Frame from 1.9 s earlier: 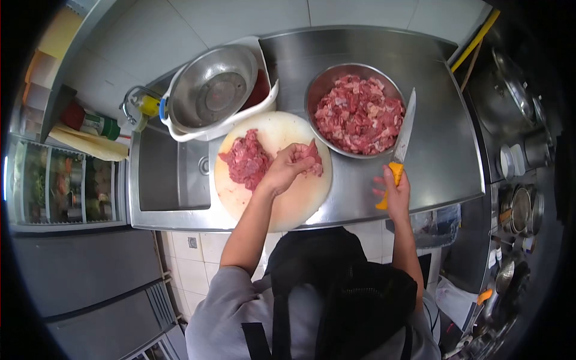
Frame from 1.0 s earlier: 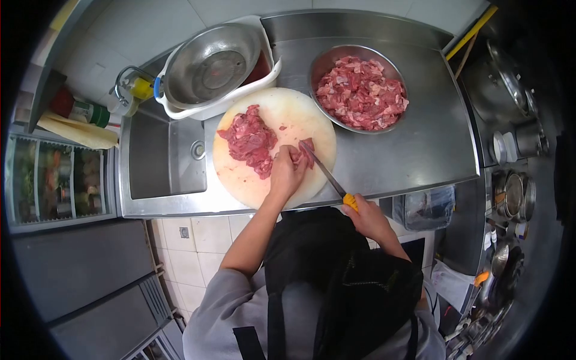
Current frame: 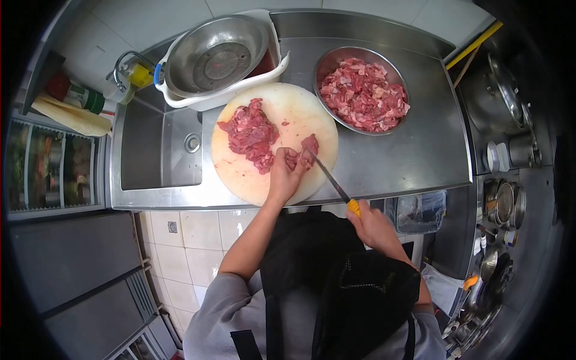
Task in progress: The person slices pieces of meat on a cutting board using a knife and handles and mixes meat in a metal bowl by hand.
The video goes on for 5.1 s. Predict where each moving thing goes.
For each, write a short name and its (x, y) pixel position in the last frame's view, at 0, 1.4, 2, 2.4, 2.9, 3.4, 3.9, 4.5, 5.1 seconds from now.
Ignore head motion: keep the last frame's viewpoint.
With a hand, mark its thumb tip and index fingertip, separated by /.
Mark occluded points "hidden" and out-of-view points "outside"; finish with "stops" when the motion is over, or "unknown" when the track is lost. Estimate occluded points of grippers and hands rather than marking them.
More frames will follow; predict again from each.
knife with yellow handle: (337, 186) (342, 172) (364, 168) (385, 178) (388, 174) (375, 169) (370, 172) (373, 176) (368, 172)
small piece of red meat: (309, 149) (310, 136) (310, 136) (310, 136) (310, 136) (307, 133) (311, 146) (307, 148) (311, 143)
fatty meat trimming: hidden (273, 189) (285, 135) (317, 84) (344, 64) hidden hidden hidden hidden
left hand: (303, 159)/(295, 156) (279, 189)/(277, 182) (280, 139)/(272, 121) (318, 101)/(316, 75) (337, 60)/(339, 56) (305, 138)/(301, 140) (309, 149)/(309, 138) (313, 152)/(311, 146) (312, 138)/(307, 147)
right hand: (350, 212)/(361, 207) (352, 196)/(363, 193) (370, 197)/(377, 195) (387, 209)/(390, 209) (392, 205)/(396, 203) (383, 198)/(388, 196) (378, 203)/(385, 200) stops

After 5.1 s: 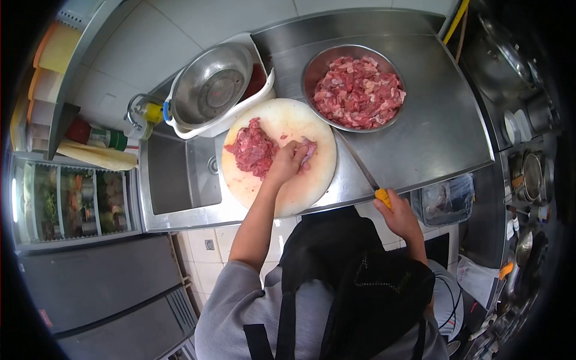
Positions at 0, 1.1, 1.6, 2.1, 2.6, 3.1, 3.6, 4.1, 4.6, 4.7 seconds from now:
knife with yellow handle: (365, 171) (353, 173) (334, 189) (333, 191) (329, 179) (330, 188) (325, 182) (332, 180) stops
small piece of red meat: (307, 151) (306, 155) (302, 161) (301, 163) (301, 161) (299, 162) (300, 164) (299, 160) (302, 156) (303, 156)
left hand: (306, 147)/(305, 156) (300, 151)/(304, 158) (300, 165)/(302, 172) (300, 168)/(300, 174) (298, 171)/(299, 176) (298, 168)/(300, 175) (299, 175)/(295, 176) (296, 173)/(294, 174) (301, 161)/(293, 165) (302, 163)/(295, 166)
right hand: (377, 201)/(385, 197) (366, 204)/(375, 199) (352, 212)/(363, 206) (352, 213)/(362, 208) (349, 202)/(360, 194) (349, 211)/(361, 203) (349, 204)/(359, 198) (353, 201)/(364, 192) (352, 204)/(364, 197) (353, 205)/(364, 198)

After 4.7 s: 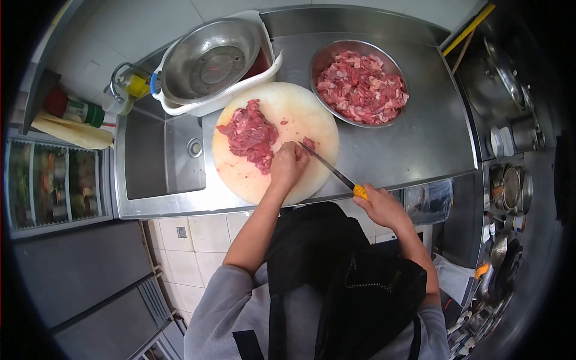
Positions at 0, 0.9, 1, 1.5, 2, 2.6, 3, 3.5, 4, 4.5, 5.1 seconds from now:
knife with yellow handle: (338, 175) (340, 173) (333, 167) (337, 170) (332, 159) (331, 178) (382, 180) (384, 170) (385, 182) (358, 172) (401, 168)
small meat trimming: hidden hidden hidden hidden (297, 157) (326, 49) hidden hidden hidden hidden hidden
left hand: (304, 152)/(296, 154) (298, 150)/(294, 152) (298, 151)/(294, 152) (297, 152)/(294, 152) (295, 159)/(293, 159) (324, 56)/(317, 47) (306, 154)/(311, 146) (275, 148)/(262, 123) (285, 151)/(271, 115) (277, 158)/(273, 126) (352, 74)/(345, 48)
right hand: (356, 198)/(365, 192) (355, 195)/(367, 191) (353, 191)/(364, 187) (353, 193)/(364, 186) (353, 183)/(364, 177) (354, 201)/(363, 194) (392, 209)/(397, 202) (397, 199)/(402, 189) (395, 207)/(400, 202) (369, 199)/(376, 191) (388, 193)/(392, 202)

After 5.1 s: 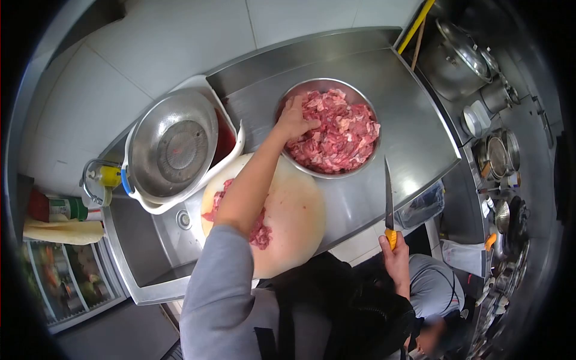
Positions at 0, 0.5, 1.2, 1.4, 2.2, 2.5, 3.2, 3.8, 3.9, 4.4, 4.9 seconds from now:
knife with yellow handle: (389, 207) (386, 140) stops
left hand: (318, 124)/(304, 95) (325, 129)/(318, 113) (348, 173)/(347, 157) (338, 140)/(327, 121) (341, 130)/(329, 117) (340, 118)/(324, 105) (325, 110)/(322, 109) (333, 91)/(337, 95) (335, 92)/(337, 97) (331, 131)/(322, 135) (332, 134)/(326, 126)
right hand: (382, 237)/(388, 240) (371, 159)/(373, 161) (369, 166)/(376, 162) (370, 166)/(376, 162) (370, 165)/(376, 162) (369, 165)/(375, 162) stops

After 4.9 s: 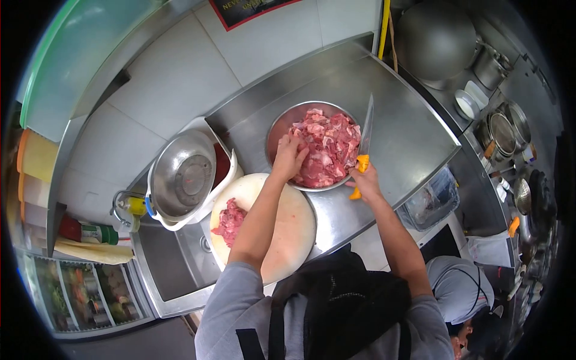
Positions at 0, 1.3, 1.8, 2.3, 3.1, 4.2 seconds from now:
knife with yellow handle: (365, 145) (327, 235) (321, 242) (313, 236) (316, 237) (318, 226)
dark red chunk of meat: (301, 147) (283, 230) (281, 229) (279, 225) (277, 224) (279, 220)
left hand: (306, 147)/(299, 142) (284, 241)/(283, 236) (287, 238)/(284, 233) (285, 234)/(282, 229) (280, 233)/(275, 229) (287, 230)/(283, 222)
right hand: (350, 169)/(354, 163) (339, 257)/(349, 249) (335, 261)/(346, 254) (334, 254)/(342, 248) (331, 253)/(342, 245) (339, 240)/(346, 231)

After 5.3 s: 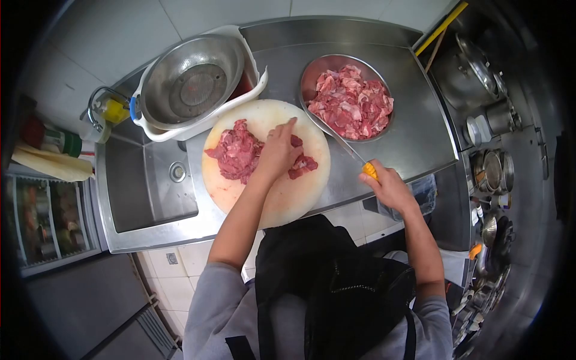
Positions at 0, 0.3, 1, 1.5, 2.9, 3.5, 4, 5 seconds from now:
knife with yellow handle: (349, 148) (354, 175) (345, 176) (295, 178) (371, 178) (353, 178) (334, 191) (350, 172)
dark red chunk of meat: (303, 166) (303, 166) (303, 166) (303, 166) (309, 167) (310, 169) (304, 174) (296, 177)
left hand: (297, 145)/(293, 126) (300, 137)/(297, 135) (255, 155)/(250, 154) (246, 178)/(241, 180) (310, 172)/(311, 162) (304, 172)/(294, 169) (300, 179)/(292, 178) (291, 184)/(285, 184)
right hand: (362, 176)/(370, 170) (367, 198)/(374, 191) (357, 203)/(363, 195) (315, 201)/(323, 191) (381, 200)/(385, 195) (368, 203)/(373, 196) (356, 210)/(361, 203) (362, 197)/(369, 190)

